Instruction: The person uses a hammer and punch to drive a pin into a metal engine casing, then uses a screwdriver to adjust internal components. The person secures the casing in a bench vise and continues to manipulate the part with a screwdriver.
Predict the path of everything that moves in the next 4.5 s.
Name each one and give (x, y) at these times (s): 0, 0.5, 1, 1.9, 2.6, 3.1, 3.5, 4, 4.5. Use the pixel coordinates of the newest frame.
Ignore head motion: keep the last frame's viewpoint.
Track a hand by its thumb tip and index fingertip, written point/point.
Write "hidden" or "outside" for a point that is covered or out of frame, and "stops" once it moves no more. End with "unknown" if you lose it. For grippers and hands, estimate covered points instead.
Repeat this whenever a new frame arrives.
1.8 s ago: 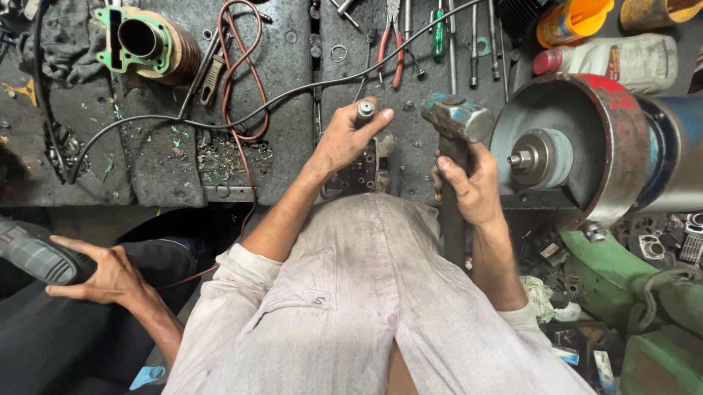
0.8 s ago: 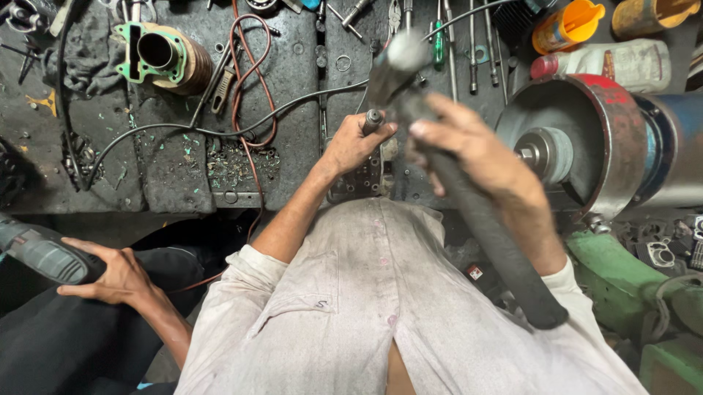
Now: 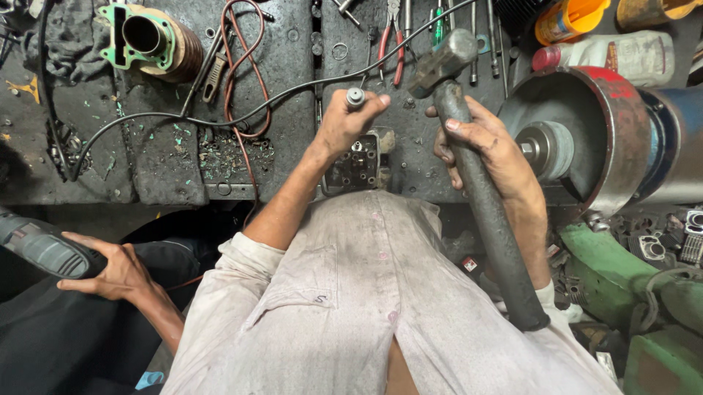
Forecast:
sledge hammer with black handle: (470, 159) (461, 166) (550, 122) (463, 163) (539, 127) (512, 137) (430, 176) (579, 166) (447, 168)
steel punch: (355, 100) (369, 114) (374, 118) (365, 114) (375, 120) stops
left hand: (385, 100)/(369, 125) (394, 116)/(380, 136) (398, 128)/(376, 139) (391, 120)/(371, 137) (397, 128)/(374, 140) (394, 128)/(369, 140) (395, 127)/(398, 120) (394, 128)/(372, 139) (391, 131)/(369, 142)
right hand: (452, 125)/(432, 109) (441, 132)/(421, 119) (545, 147)/(494, 94) (444, 141)/(426, 126) (509, 155)/(483, 114) (494, 143)/(459, 108) (407, 155)/(394, 150) (497, 225)/(474, 166) (433, 142)/(425, 149)

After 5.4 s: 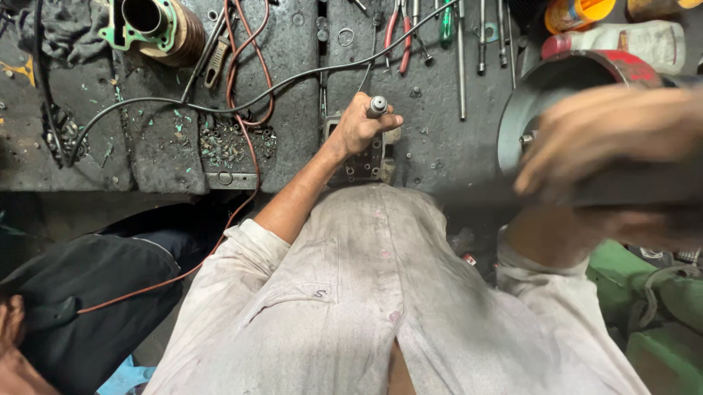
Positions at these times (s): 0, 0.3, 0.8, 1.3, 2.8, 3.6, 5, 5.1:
sledge hammer with black handle: (626, 187) (442, 164) (613, 183) (454, 168) (445, 183) (441, 176) (486, 126) (433, 167)
left hand: (396, 120)/(372, 130) (398, 121)/(379, 129) (398, 120)/(376, 131) (399, 120)/(380, 129) (393, 120)/(402, 102) (395, 123)/(379, 127) (396, 128)/(379, 135) (397, 132)/(386, 137)
right hand: (621, 232)/(552, 195) (432, 145)/(431, 138) (634, 178)/(586, 150) (441, 133)/(435, 150) (428, 153)/(419, 166) (407, 134)/(408, 144) (472, 139)/(458, 130) (412, 137)/(408, 140)

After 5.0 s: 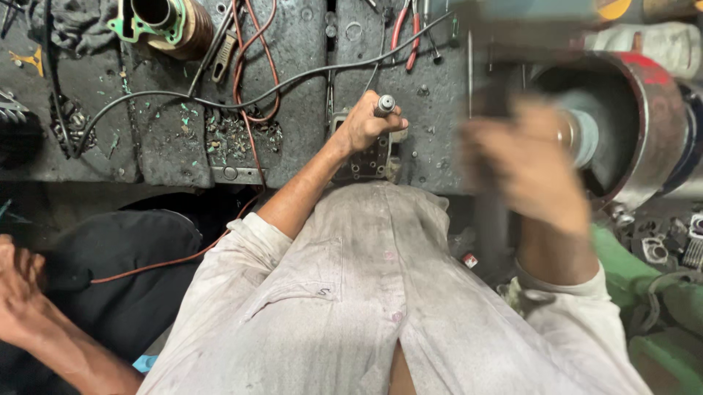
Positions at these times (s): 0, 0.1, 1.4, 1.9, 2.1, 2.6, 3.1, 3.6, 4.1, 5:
sledge hammer with black handle: (494, 126) (439, 166) (471, 157) (466, 140) (454, 170) (603, 153) (581, 153) (464, 183) (618, 155) (597, 165)
left hand: (402, 126)/(385, 132) (403, 130)/(392, 134) (400, 120)/(377, 130) (403, 118)/(402, 118) (401, 118)/(392, 124) (406, 123)/(385, 129) (404, 125)/(382, 132) (403, 123)/(390, 127) (398, 124)/(385, 131) (404, 122)/(383, 130)
right hand: (480, 139)/(466, 130) (419, 136)/(414, 139) (468, 152)/(449, 137) (453, 141)/(445, 142) (422, 127)/(418, 150) (606, 158)/(570, 128) (538, 170)/(520, 159) (432, 139)/(427, 159) (539, 111)/(567, 96) (578, 116)/(616, 97)

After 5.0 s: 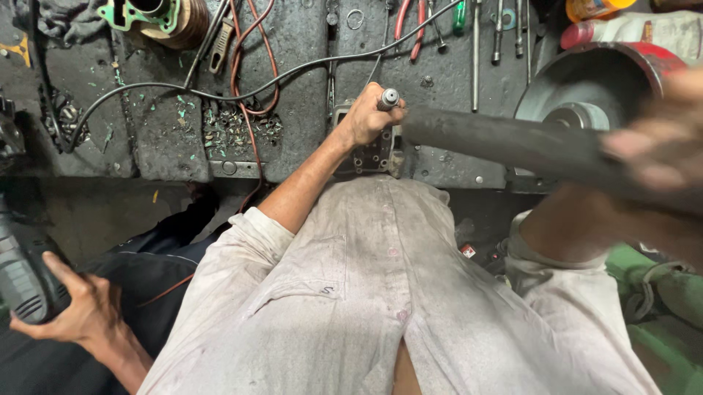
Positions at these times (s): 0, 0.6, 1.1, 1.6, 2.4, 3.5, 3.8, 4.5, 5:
sledge hammer with black handle: (604, 159) (567, 139) (457, 173) (602, 153) (589, 157) (469, 145) (447, 135) stops
steel punch: (388, 100) (391, 99) (387, 106) (390, 101) (388, 101) (278, 56) (287, 37) (298, 22) (298, 22)
metal engine casing (cylinder head): (368, 147) (368, 147) (368, 147) (368, 147) (368, 147) (368, 147) (368, 147) (379, 159) (394, 189)
left hand: (406, 114)/(385, 122) (409, 113)/(389, 120) (408, 116)/(394, 120) (408, 115)/(386, 124) (405, 117)/(392, 125) (299, 61)/(293, 83) (315, 45)/(291, 12) (341, 172)/(339, 146) (361, 206)/(362, 180)
right hand: (586, 108)/(626, 88) (553, 142)/(517, 141) (431, 132)/(430, 150) (655, 113)/(675, 104) (566, 106)/(607, 98) (454, 150)/(475, 149) (426, 145)/(446, 124) (400, 180)/(429, 143) (434, 209)/(438, 166)

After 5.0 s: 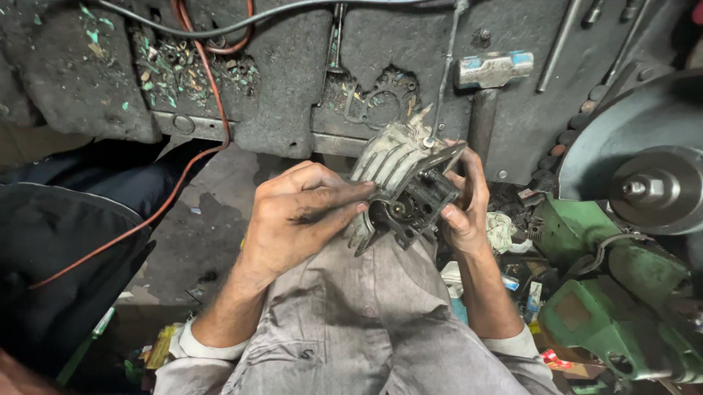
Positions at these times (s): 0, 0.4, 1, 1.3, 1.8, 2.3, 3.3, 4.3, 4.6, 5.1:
metal engine casing (cylinder head): (404, 187) (398, 180) (374, 43) (368, 79) (373, 76) (367, 93) (359, 106) (370, 100) (367, 100) (347, 66)
small engine valve: outside outside outside outside outside (499, 8) (388, 141) (542, 197) (513, 51) (534, 5)
left hand: (363, 208)/(368, 182) (349, 195)/(351, 167) (311, 92)/(308, 49) (325, 123)/(314, 77) (361, 104)/(336, 61) (346, 129)/(334, 94) (349, 144)/(338, 110) (358, 139)/(337, 105) (353, 140)/(326, 95) (338, 129)/(309, 86)
right hand: (446, 211)/(454, 142) (429, 207)/(451, 141) (394, 101)/(414, 101) (434, 115)/(440, 109) outside outside (376, 127)/(392, 134) (542, 127)/(577, 126) (511, 53)/(519, 35) outside

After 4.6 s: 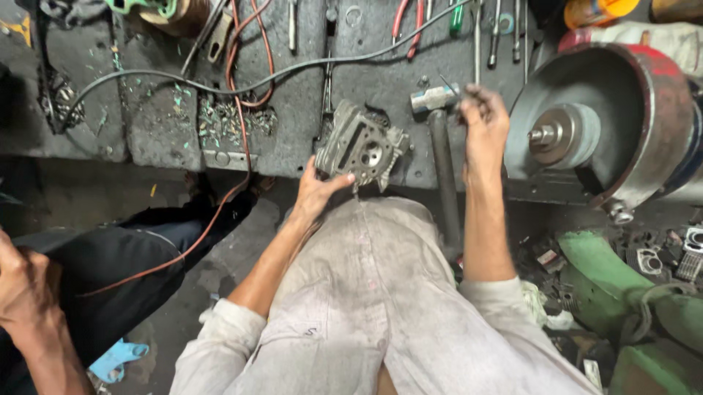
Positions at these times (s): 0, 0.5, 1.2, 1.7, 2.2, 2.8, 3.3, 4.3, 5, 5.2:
metal engine casing (cylinder head): (362, 148) (338, 109) (301, 100) (307, 110) (321, 98) (345, 33) (348, 51) (356, 56) (362, 61) (366, 64)
small engine valve: (455, 90) (464, 63) (458, 54) stops
dark-handled screwdriver: hidden hidden hidden hidden outside (390, 93) (412, 93) (384, 111) (390, 116) (396, 115)
left hand: (353, 177)/(332, 150) (335, 157)/(311, 122) (322, 141)/(335, 114) (322, 135)/(282, 69) (340, 116)/(301, 77) (366, 52)/(321, 9) (350, 79)/(322, 30) (356, 26)/(343, 18) (319, 12)/outside (343, 36)/(340, 19)
right hand: (463, 99)/(465, 87) (458, 64)/(464, 55) outside outside outside (411, 79)/(396, 65) (408, 103)/(408, 85) (383, 118)/(387, 101) (386, 127)/(391, 111) (394, 126)/(399, 108)

